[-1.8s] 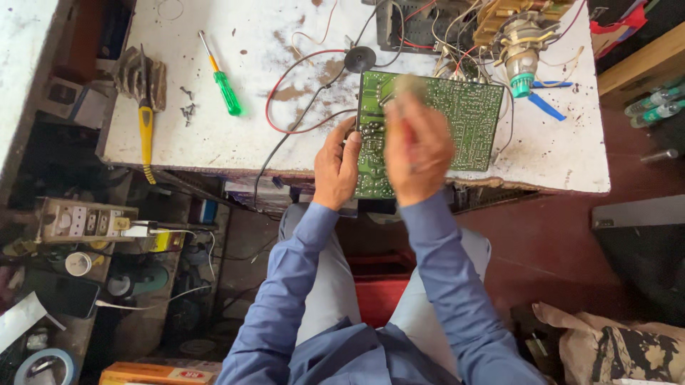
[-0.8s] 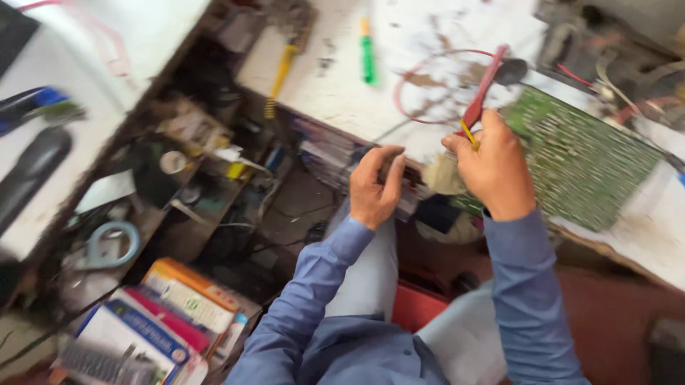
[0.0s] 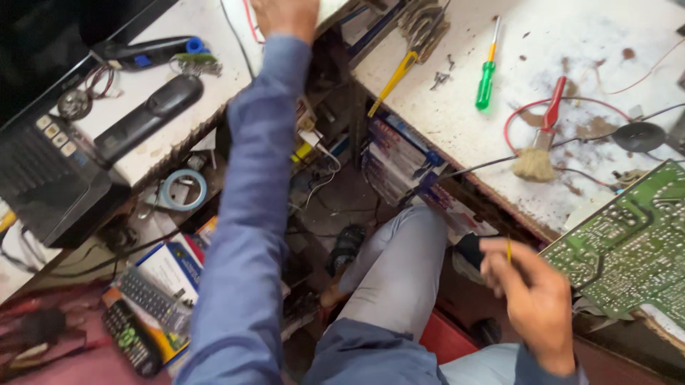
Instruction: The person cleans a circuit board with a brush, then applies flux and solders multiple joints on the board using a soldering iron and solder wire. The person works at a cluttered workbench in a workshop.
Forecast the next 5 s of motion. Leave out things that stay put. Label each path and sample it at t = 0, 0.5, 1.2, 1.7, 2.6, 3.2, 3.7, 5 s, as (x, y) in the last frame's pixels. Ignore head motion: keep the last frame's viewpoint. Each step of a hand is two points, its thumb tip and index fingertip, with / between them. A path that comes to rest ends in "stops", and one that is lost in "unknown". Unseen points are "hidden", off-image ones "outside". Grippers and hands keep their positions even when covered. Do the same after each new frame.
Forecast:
small yellow screwdriver: (510, 255) (543, 315) (549, 294) (545, 297) (644, 287) (676, 245) (671, 241) (661, 238)
small round flux tin: hidden outside (505, 256) (512, 264) (507, 240) (546, 230) (552, 217) (549, 215)
right hand: (497, 263)/(488, 250) (533, 333)/(535, 303) (553, 298)/(559, 287) (553, 301)/(548, 291) (641, 295)/(658, 281) (674, 251)/outside (671, 245)/outside (675, 245)/(664, 238)

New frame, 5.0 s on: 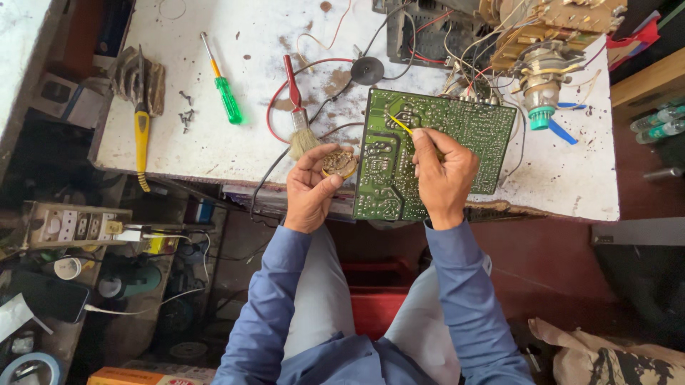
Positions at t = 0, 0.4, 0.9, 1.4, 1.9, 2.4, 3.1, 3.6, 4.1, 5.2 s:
small yellow screwdriver: (410, 132) (412, 132) (410, 137) (413, 138) (411, 143) (403, 145) (379, 183) (368, 177) (390, 180) (421, 151)
right hand: (418, 132)/(413, 130) (418, 135)/(418, 127) (414, 142)/(418, 130) (410, 146)/(416, 134) (413, 149)/(417, 137) (407, 152)/(412, 140) (385, 183)/(386, 175) (371, 175)/(374, 169) (401, 182)/(394, 178) (421, 157)/(428, 143)

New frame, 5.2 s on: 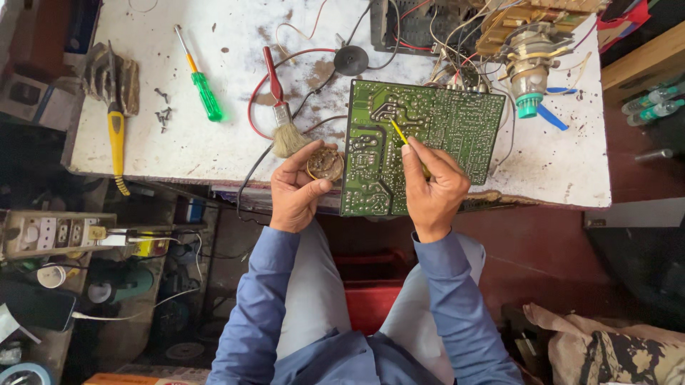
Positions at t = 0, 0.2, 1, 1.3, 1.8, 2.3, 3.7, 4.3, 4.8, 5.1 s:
small yellow screwdriver: (407, 142) (407, 144) (405, 145) (378, 172) (348, 170) (369, 170) (396, 143) (399, 139) (366, 173) (350, 173)
right hand: (407, 149)/(413, 135) (408, 151)/(413, 138) (406, 153)/(411, 140) (388, 171)/(383, 167) (348, 170)/(351, 161) (376, 172)/(370, 168) (402, 150)/(401, 143) (405, 146)/(399, 141) (370, 173)/(372, 165) (353, 174)/(354, 167)

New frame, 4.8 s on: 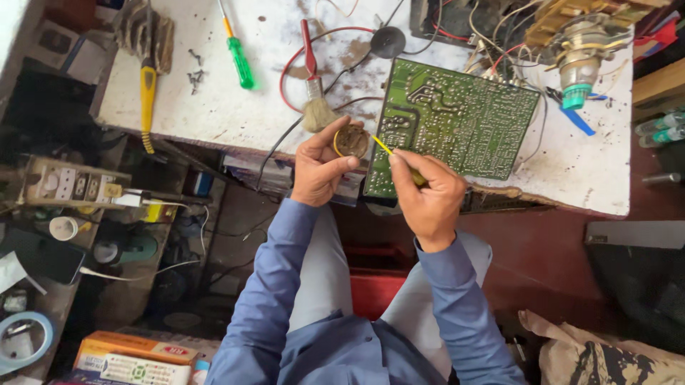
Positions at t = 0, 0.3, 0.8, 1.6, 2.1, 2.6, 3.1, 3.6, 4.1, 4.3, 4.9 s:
small yellow screwdriver: (394, 156) (377, 154) (412, 148) (429, 130) (430, 124) (434, 122) (443, 111) (439, 112) (443, 121) (405, 150) (386, 152)
right hand: (398, 156)/(401, 149) (380, 155)/(382, 149) (420, 154)/(415, 149) (429, 134)/(437, 124) (428, 129)/(436, 119) (436, 128)/(443, 117) (450, 117)/(446, 113) (437, 119)/(442, 111) (442, 126)/(449, 119) (411, 151)/(416, 143) (390, 154)/(392, 148)

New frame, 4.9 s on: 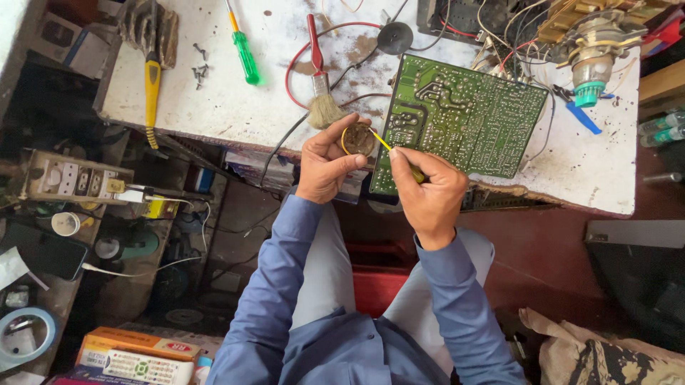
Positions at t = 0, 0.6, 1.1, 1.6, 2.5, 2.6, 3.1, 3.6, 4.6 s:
small yellow screwdriver: (392, 151) (457, 120) (451, 118) (454, 120) (444, 117) (443, 118) (447, 117) (443, 118) (299, 85)
small round flux tin: (359, 139) (354, 140) (353, 140) (355, 139) (356, 139) (354, 139) (355, 140) (355, 140) (248, 120)
left hand: (363, 162)/(355, 116) (356, 163)/(349, 118) (357, 163)/(348, 117) (358, 161)/(350, 116) (358, 162)/(349, 117) (357, 161)/(349, 116) (358, 161)/(349, 116) (358, 161)/(349, 116) (268, 127)/(235, 110)
right hand: (396, 153)/(399, 146) (461, 127)/(466, 117) (450, 125)/(460, 114) (462, 124)/(458, 120) (447, 123)/(454, 113) (444, 125)/(451, 115) (446, 123)/(455, 114) (444, 124)/(452, 116) (294, 88)/(306, 85)

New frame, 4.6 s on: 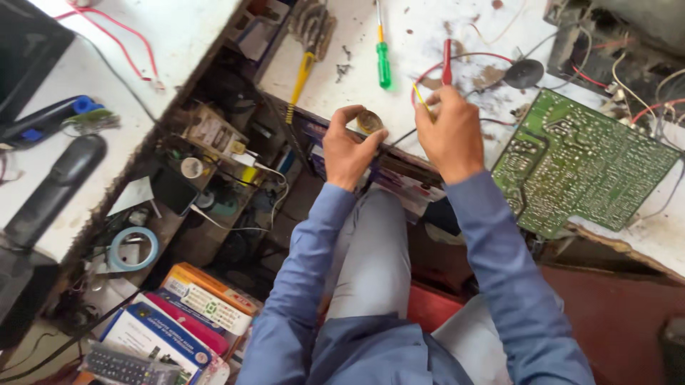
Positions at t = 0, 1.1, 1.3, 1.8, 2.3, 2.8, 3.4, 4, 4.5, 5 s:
small yellow screwdriver: (424, 104) (408, 87) (408, 87) (408, 87) (408, 87) (408, 87) (408, 87) hidden hidden hidden
small round flux tin: (368, 122) (368, 108) (368, 108) (368, 108) (368, 108) (368, 108) (368, 108) (368, 108) hidden hidden
yellow-handled soldering iron: (307, 61) (368, 155) (436, 204) (564, 264) (555, 294) outside (302, 229) (274, 238) (291, 236) (297, 240)
wooden tool drawer: hidden (426, 181) (426, 181) (426, 181) (426, 181) (426, 181) (426, 181) (413, 181) stops
left hand: (382, 133)/(359, 112) (370, 222)/(354, 206) (418, 310)/(400, 260) (405, 317)/(401, 308) outside/(370, 376) (404, 345)/(406, 327) (328, 253)/(342, 245) (281, 248)/(305, 237) (295, 251)/(313, 246) (300, 253)/(316, 253)
right hand: (421, 105)/(431, 105) (355, 199)/(360, 174) (463, 222)/(467, 207) (581, 257)/(573, 276) (576, 284)/(560, 294) outside (371, 261)/(384, 229) (417, 190)/(428, 177) (418, 221)/(422, 209) (454, 198)/(457, 195)

